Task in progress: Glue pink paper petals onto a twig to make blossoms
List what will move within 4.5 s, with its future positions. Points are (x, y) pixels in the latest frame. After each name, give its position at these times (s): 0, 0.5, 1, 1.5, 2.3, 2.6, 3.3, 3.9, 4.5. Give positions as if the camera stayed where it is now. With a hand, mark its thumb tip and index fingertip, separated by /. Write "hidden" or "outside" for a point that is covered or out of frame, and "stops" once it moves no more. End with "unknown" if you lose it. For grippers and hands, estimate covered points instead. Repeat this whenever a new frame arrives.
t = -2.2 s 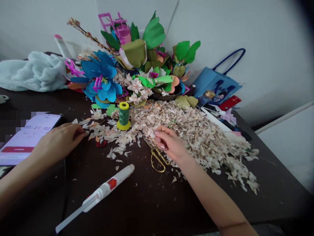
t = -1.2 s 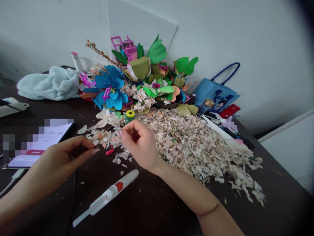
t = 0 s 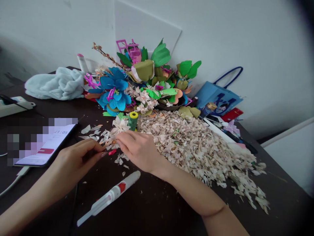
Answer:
twig with pale pink blossoms: (110, 138) (109, 138) (111, 140) (111, 140) hidden hidden (107, 132) (107, 133) (103, 131)
right hand: (121, 140)/(118, 145) (122, 142)/(111, 138) (121, 142)/(113, 140) (123, 141)/(115, 142) (129, 143)/(120, 136) (142, 150)/(133, 148) (164, 155)/(158, 152) stops

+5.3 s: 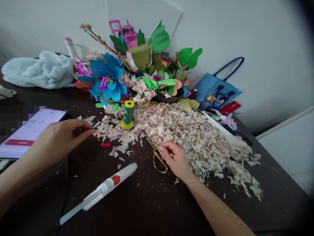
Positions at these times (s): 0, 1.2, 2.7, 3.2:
left hand: (94, 133)/(92, 133) (96, 134)/(95, 134) (120, 138)/(120, 141) (124, 143)/(122, 146)
right hand: (161, 148)/(160, 152) (165, 146)/(163, 149) (164, 152)/(166, 159) (144, 144)/(143, 146)

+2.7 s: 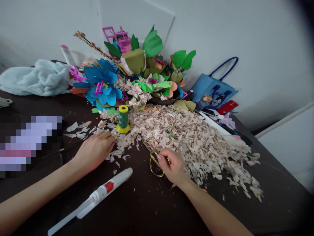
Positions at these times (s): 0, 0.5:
right hand: (159, 156)/(161, 163) (138, 149)/(138, 150)

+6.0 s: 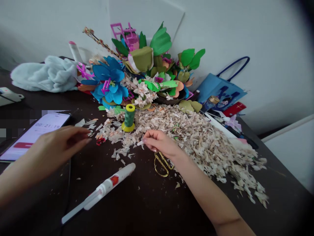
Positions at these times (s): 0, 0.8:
twig with pale pink blossoms: (98, 128) (94, 119)
pale pink paper petal: (142, 142) (137, 138)
left hand: (91, 141)/(88, 134) (93, 129)/(89, 132)
right hand: (142, 141)/(146, 143) (138, 136)/(142, 140)

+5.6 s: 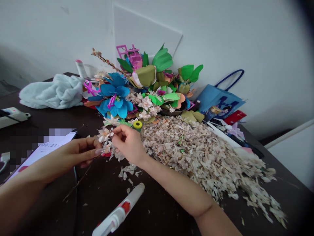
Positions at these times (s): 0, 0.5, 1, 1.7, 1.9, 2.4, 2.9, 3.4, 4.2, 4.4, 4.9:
twig with pale pink blossoms: hidden hidden (103, 140) (108, 143) (110, 144) (115, 145) stops
right hand: (112, 137)/(112, 137) (113, 138)/(114, 139) (131, 150)/(129, 152) (174, 163)/(171, 166) (177, 163)/(173, 167) (178, 169)/(183, 180) (175, 172)/(181, 181) stops

